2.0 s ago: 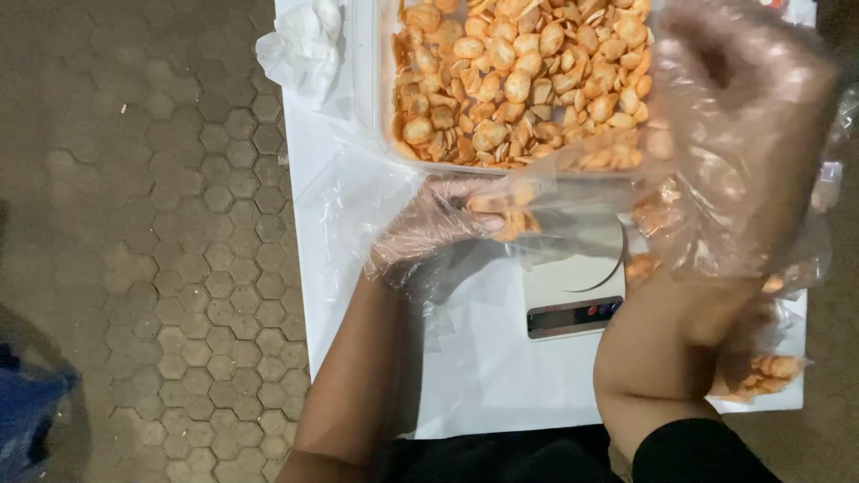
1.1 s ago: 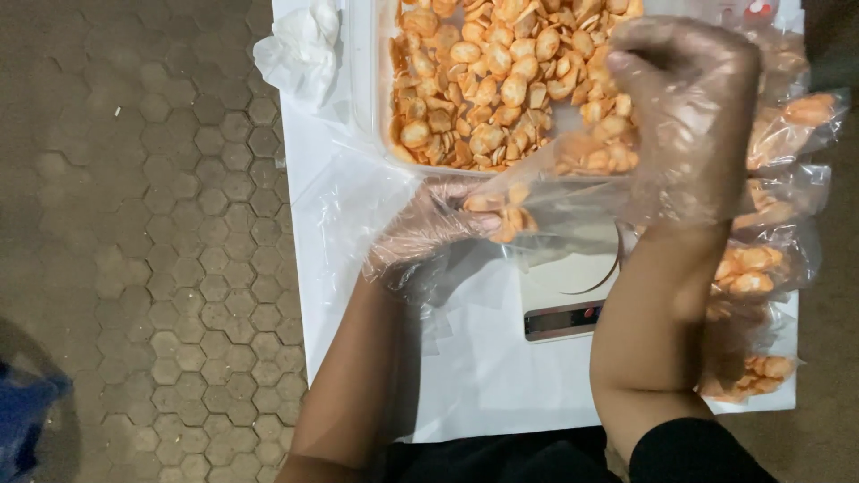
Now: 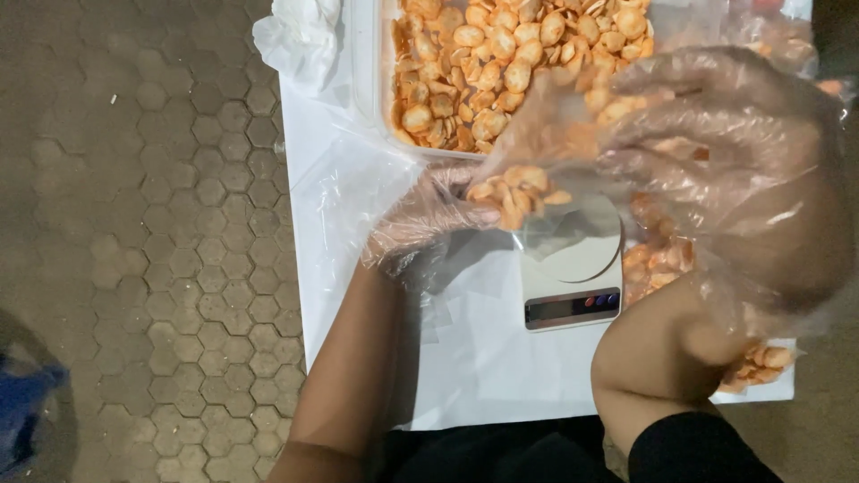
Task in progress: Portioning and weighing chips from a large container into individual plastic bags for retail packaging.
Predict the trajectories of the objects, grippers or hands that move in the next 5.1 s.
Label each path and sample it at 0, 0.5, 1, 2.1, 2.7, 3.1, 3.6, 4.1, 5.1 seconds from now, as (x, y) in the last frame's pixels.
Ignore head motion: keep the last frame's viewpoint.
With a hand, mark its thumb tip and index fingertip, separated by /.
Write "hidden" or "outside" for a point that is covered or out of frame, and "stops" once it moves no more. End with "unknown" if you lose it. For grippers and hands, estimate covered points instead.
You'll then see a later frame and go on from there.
clear plastic bag of chips: (540, 168) (493, 142) (584, 186) (596, 238) (596, 238) (596, 238) (637, 151) (597, 87) (574, 181)
left hand: (505, 216)/(524, 192) (491, 220)/(496, 201) (545, 251)/(542, 218) (449, 279)/(443, 261) (496, 333)/(484, 298) (609, 260)/(593, 238) (618, 216)/(601, 205) (605, 175)/(608, 107) (553, 177)/(578, 176)
right hand: (704, 94)/(653, 84) (851, 316)/outside (821, 314)/(828, 307) (822, 298)/(830, 292) (782, 280)/(796, 279) (818, 308)/(828, 307) outside (639, 109)/(651, 79) (617, 161)/(626, 133)

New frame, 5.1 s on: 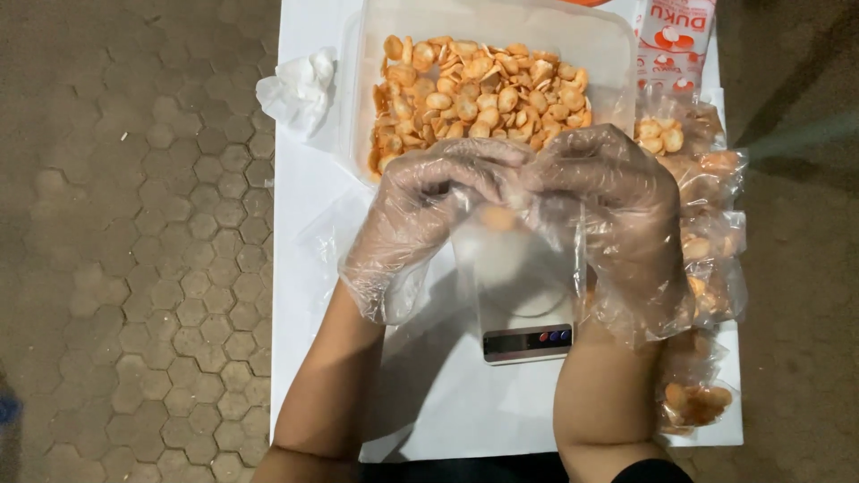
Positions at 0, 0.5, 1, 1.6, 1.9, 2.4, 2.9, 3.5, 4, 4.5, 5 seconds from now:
clear plastic bag of chips: (510, 215) (514, 208) (513, 169) (524, 197) (498, 206) (496, 195) (676, 209) (749, 104) (712, 153) (708, 155) (709, 161)
left hand: (467, 199)/(496, 203) (477, 171)/(491, 182) (483, 168)/(483, 183) (494, 182)/(506, 173) (468, 170)/(482, 173) (491, 241)/(497, 174) (495, 224)/(509, 198) (446, 191)/(457, 188) (435, 180)/(447, 195) (431, 174)/(449, 195) (164, 219)/(163, 202)
right hand: (535, 197)/(537, 174) (514, 223)/(521, 165) (533, 202)/(541, 137) (568, 235)/(549, 135) (504, 253)/(521, 142) (537, 192)/(543, 164) (682, 206)/(638, 208) (770, 94)/(778, 88) (710, 133)/(708, 131) (682, 198)/(728, 107) (840, 313)/(841, 315)

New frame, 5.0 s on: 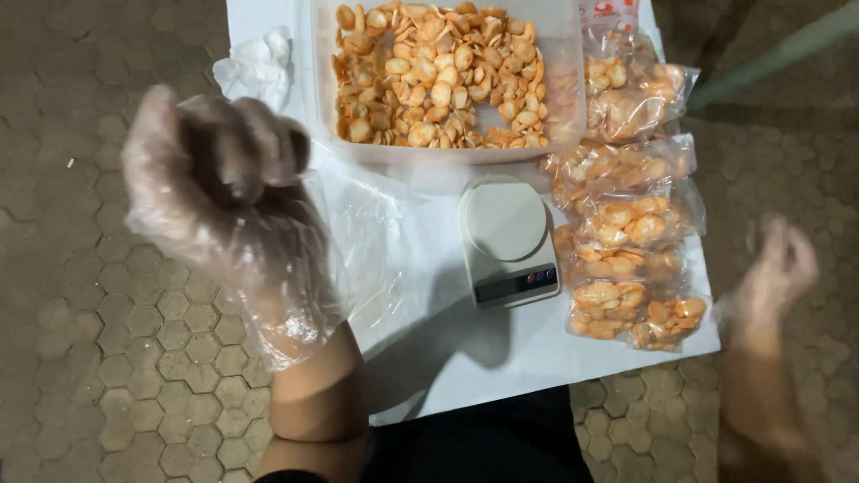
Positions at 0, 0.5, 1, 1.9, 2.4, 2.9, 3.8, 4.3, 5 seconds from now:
clear plastic bag: hidden hidden hidden (350, 313) (344, 305) (198, 361) (429, 184) (424, 108) (400, 166)
left hand: (161, 128)/(164, 94) (340, 262)/(311, 250) (316, 275)/(303, 274) (299, 299)/(299, 301) (285, 302)/(285, 304) (176, 325)/(189, 331) (412, 130)/(404, 96) (406, 117)/(380, 116) (411, 114)/(436, 86)
right hand: (776, 220)/(777, 223) (660, 348)/(659, 368) (581, 369)/(586, 381) outside/(497, 464) (368, 230)/(376, 241) (377, 226)/(382, 220) (455, 105)/(453, 90) (445, 79)/(454, 23) (432, 125)/(437, 117)

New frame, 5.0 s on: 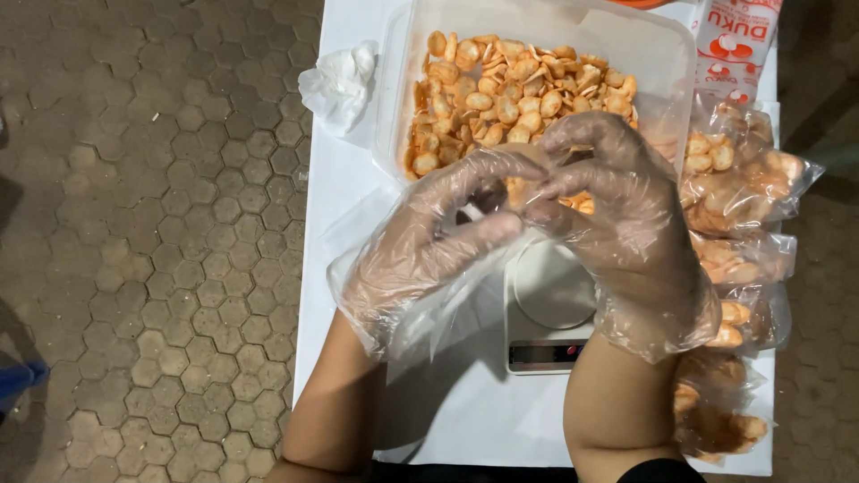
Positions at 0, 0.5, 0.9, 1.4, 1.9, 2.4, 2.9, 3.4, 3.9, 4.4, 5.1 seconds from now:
clear plastic bag: (483, 255) (502, 272) (517, 273) (494, 303) (485, 301) (495, 239) (490, 240) (482, 235) (485, 222) (504, 225) (502, 236)
left hand: (515, 216)/(546, 175) (482, 196)/(489, 210) (521, 252)/(522, 241) (519, 215)/(536, 165) (501, 290)/(507, 273) (478, 241)/(489, 227) (464, 240)/(473, 227) (465, 234)/(476, 226) (457, 229)/(467, 216) (469, 240)/(478, 224) (466, 239)/(478, 236)
right hand: (529, 211)/(535, 201) (566, 235)/(580, 258) (571, 228)/(577, 258) (535, 287)/(549, 215) (585, 297)/(581, 250) (592, 144)/(592, 133) (595, 178)/(543, 146) (523, 190)/(523, 181) (538, 153)/(563, 150) (588, 119)/(594, 104) (514, 142)/(517, 153)

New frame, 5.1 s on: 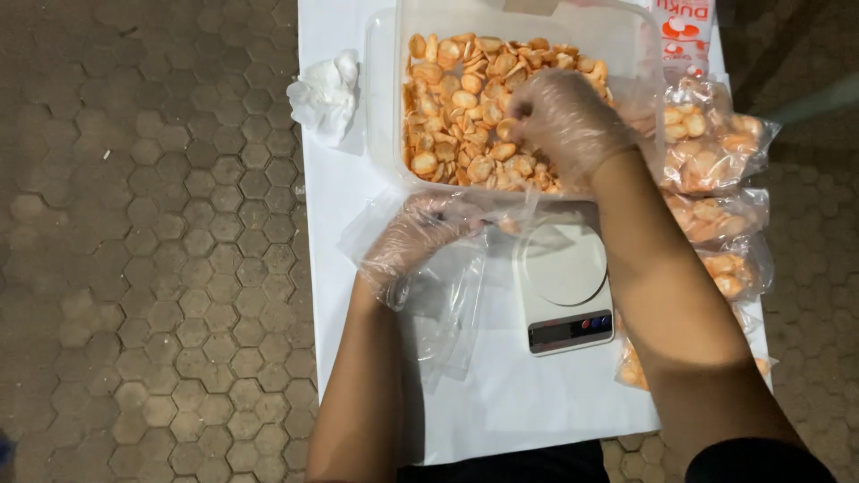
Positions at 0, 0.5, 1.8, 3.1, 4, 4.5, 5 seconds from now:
clear plastic bag: (517, 217) (508, 211) (498, 208) (504, 232) stops
large clear plastic container of orange chips: (521, 102) (521, 102) (521, 102) (508, 89) (510, 94) stops
left hand: (483, 224)/(493, 220) (481, 219)/(487, 215) (480, 217)/(485, 214) (485, 243)/(486, 227) (488, 237)/(487, 223) (476, 234)/(484, 225) (479, 236)/(491, 222)
right hand: (509, 129)/(515, 138) (552, 141)/(561, 116) (546, 126)/(549, 107) outside (578, 28)/(569, 16) unknown

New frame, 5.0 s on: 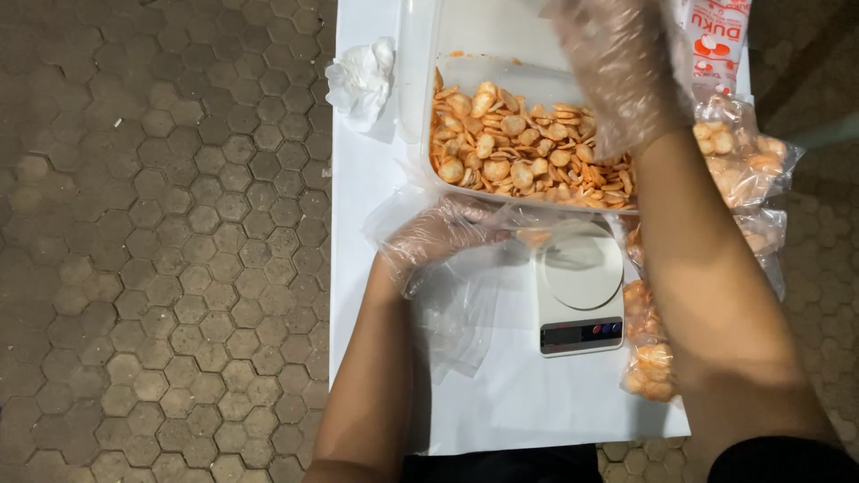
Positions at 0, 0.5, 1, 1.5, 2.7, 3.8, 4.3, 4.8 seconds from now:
right hand: (550, 27)/(577, 11) (518, 127)/(514, 104) (572, 208)/(570, 157) (557, 157)/(552, 144) (546, 161)/(537, 145) (525, 181)/(521, 171) (539, 177)/(531, 165) (574, 152)/(575, 136)

